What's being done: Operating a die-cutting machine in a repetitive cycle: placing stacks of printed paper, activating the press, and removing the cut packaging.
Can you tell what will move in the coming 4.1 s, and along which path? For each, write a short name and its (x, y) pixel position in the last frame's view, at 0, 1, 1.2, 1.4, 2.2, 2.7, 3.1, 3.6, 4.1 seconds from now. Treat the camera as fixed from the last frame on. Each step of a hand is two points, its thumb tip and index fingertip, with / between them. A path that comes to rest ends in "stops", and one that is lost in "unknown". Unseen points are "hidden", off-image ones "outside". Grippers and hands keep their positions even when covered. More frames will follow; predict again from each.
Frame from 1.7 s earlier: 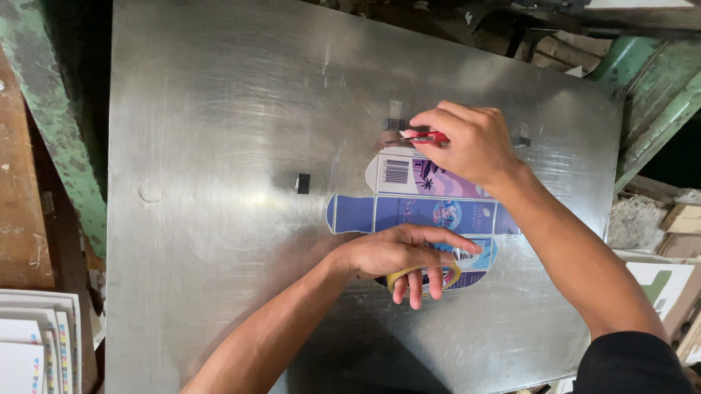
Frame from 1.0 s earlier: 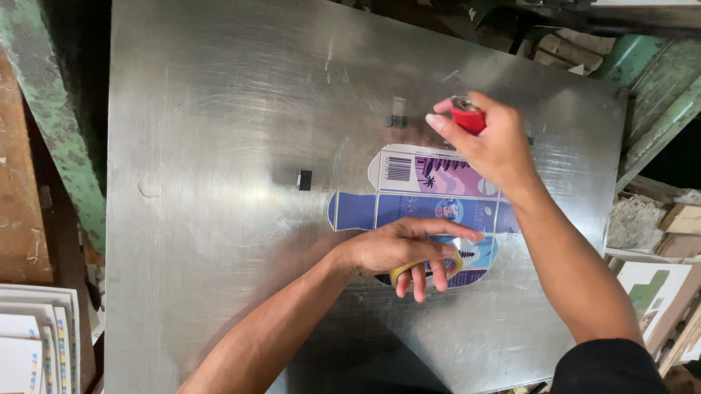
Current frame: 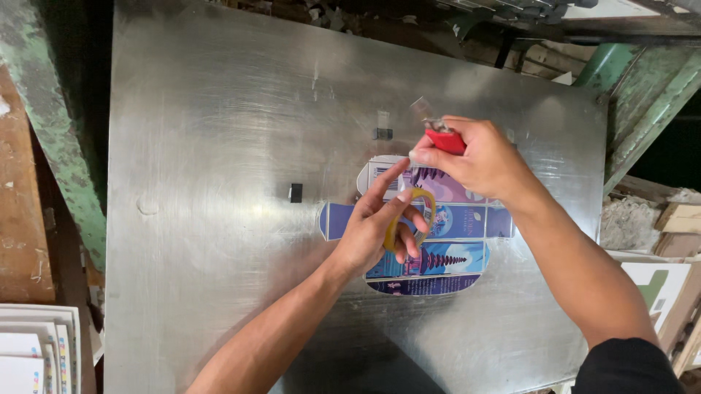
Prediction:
red utility knife: (447, 142) (406, 111) (407, 111) (410, 108) (416, 96) (413, 104) (426, 123) (426, 142) (421, 146)
roll of yellowish clear tape: (410, 219) (405, 207) (405, 209) (405, 208) (405, 204) (403, 201) stops
left hand: (404, 192)/(410, 165) (383, 174)/(396, 157) (385, 174)/(396, 155) (384, 175)/(394, 154) (384, 174)/(380, 143) (383, 173)/(381, 142) (384, 176)/(377, 146) (373, 176)/(378, 154) (380, 179)/(386, 158)
right hand: (415, 158)/(420, 155) (381, 119)/(391, 114) (381, 122)/(388, 117) (383, 122)/(389, 117) (388, 103)/(403, 104) (375, 140)/(402, 107) (409, 130)/(414, 119) (412, 146)/(411, 133) (408, 150)/(406, 137)

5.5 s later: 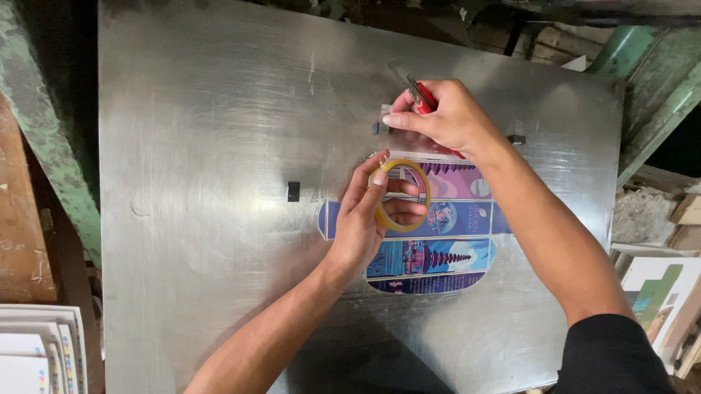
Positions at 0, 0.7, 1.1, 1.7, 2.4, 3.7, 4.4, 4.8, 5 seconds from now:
red utility knife: (427, 106) (413, 106) (437, 99) (478, 93) (462, 71) (429, 118) (430, 144) (435, 153) (461, 147)
roll of yellowish clear tape: (400, 195) (400, 196) (402, 196) (398, 198) (396, 195) (402, 196) (402, 198) (398, 198) (410, 215)
left hand: (378, 175)/(386, 154) (377, 176)/(385, 153) (379, 176)/(390, 156) (379, 178)/(390, 159) (378, 177)/(388, 158) (378, 179)/(391, 159) (375, 178)/(384, 156) (376, 180)/(386, 157) (397, 191)/(414, 171)
right hand: (382, 130)/(390, 115) (381, 124)/(388, 120) (404, 102)/(417, 81) (413, 115)/(460, 109) (399, 115)/(456, 106) (412, 126)/(411, 114) (422, 151)/(426, 145) (428, 161)/(425, 147) (444, 163)/(439, 125)

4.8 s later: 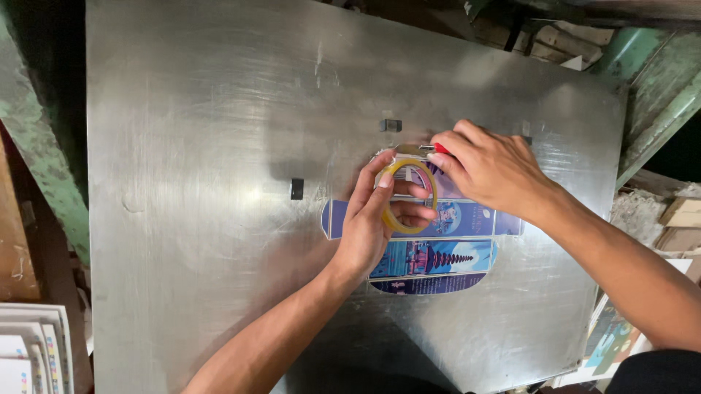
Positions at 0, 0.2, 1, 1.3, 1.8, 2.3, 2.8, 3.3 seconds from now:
red utility knife: (444, 149) (470, 144) (479, 135) (478, 145) (448, 113) (424, 103) (571, 245) outside
roll of yellowish clear tape: (406, 195) (419, 213) (415, 216) (414, 217) (415, 215) (439, 270) (459, 366) outside
left hand: (384, 176)/(393, 151) (405, 187)/(422, 167) (414, 189)/(432, 181) (414, 190)/(431, 180) (414, 188)/(434, 181) (454, 256)/(475, 264) (476, 378)/(483, 340) outside
right hand: (436, 158)/(433, 143) (453, 160)/(448, 121) (457, 128)/(462, 145) (452, 138)/(453, 148) (418, 129)/(448, 107) (385, 145)/(428, 100) (549, 242)/(552, 251) outside

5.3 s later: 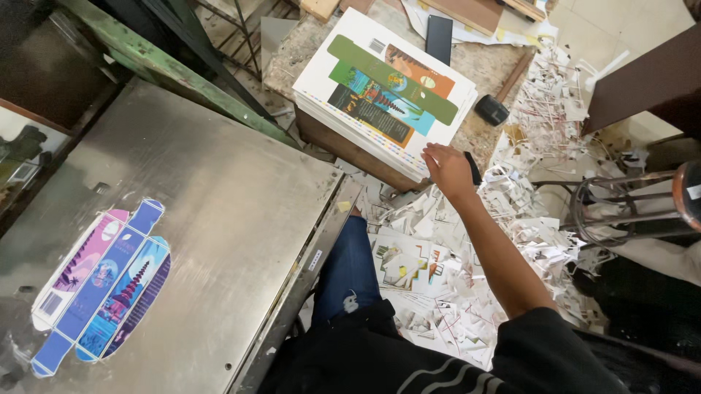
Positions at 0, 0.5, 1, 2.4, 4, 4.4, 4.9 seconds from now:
printed green and orange packaging sheet: (386, 92) (387, 88) (361, 74) (123, 277) hidden hidden hidden
right hand: (423, 156)/(422, 151) (416, 167)/(418, 155) (421, 127)/(414, 120) (216, 245)/(188, 220) (7, 212)/outside (289, 288)/(279, 283) (294, 223)/(285, 211)

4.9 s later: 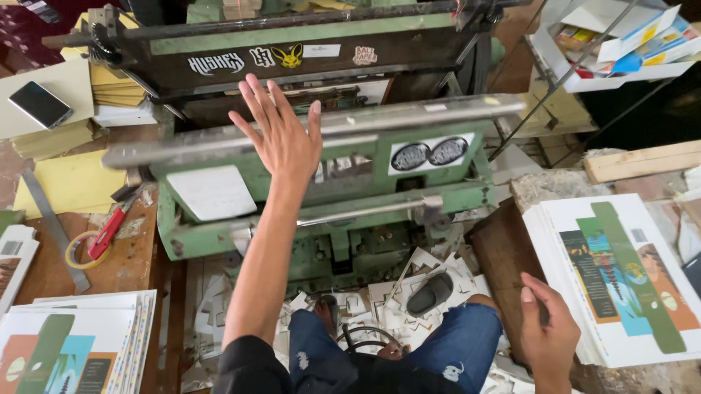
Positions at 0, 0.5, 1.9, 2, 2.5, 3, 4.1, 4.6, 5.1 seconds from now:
printed green and orange packaging sheet: hidden (341, 211) (375, 319) (379, 320) (385, 326) (380, 329) (390, 323) (392, 326) (376, 333)
left hand: (317, 103)/(267, 80) (353, 347)/(316, 318) (273, 383)/(282, 379) (274, 386)/(284, 377) (275, 387)/(283, 378) (272, 386)/(279, 372) (282, 379)/(292, 369) (284, 381)/(294, 377) (270, 378)/(271, 370)
right hand: (528, 293)/(526, 280) (383, 260)/(383, 236) (480, 271)/(482, 254) (486, 272)/(489, 253) (505, 287)/(507, 267) (502, 292)/(506, 273) (501, 288)/(505, 268) (504, 291)/(508, 271) (500, 307)/(498, 286)

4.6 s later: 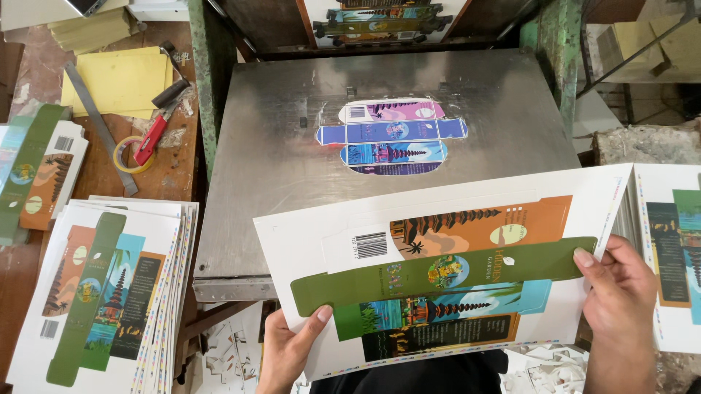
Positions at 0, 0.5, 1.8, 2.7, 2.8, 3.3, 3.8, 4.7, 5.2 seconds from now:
printed green and orange packaging sheet: (444, 274) (424, 278) (422, 246) (410, 256) (411, 256) (424, 254) (429, 254) (437, 253) (438, 248)
left hand: (326, 309)/(335, 306) (309, 301)/(309, 294) (302, 275)/(312, 262) (295, 285)/(291, 265) (296, 285)/(291, 264) (303, 292)/(303, 271) (305, 295)/(305, 274) (311, 299)/(314, 281) (312, 293)/(315, 276)
right hand: (581, 256)/(590, 235) (578, 274)/(579, 250) (561, 278)/(566, 229) (569, 297)/(570, 249) (569, 298)/(569, 250) (573, 290)/(574, 243) (575, 288)/(578, 240) (572, 278)/(575, 239) (569, 272)/(572, 235)

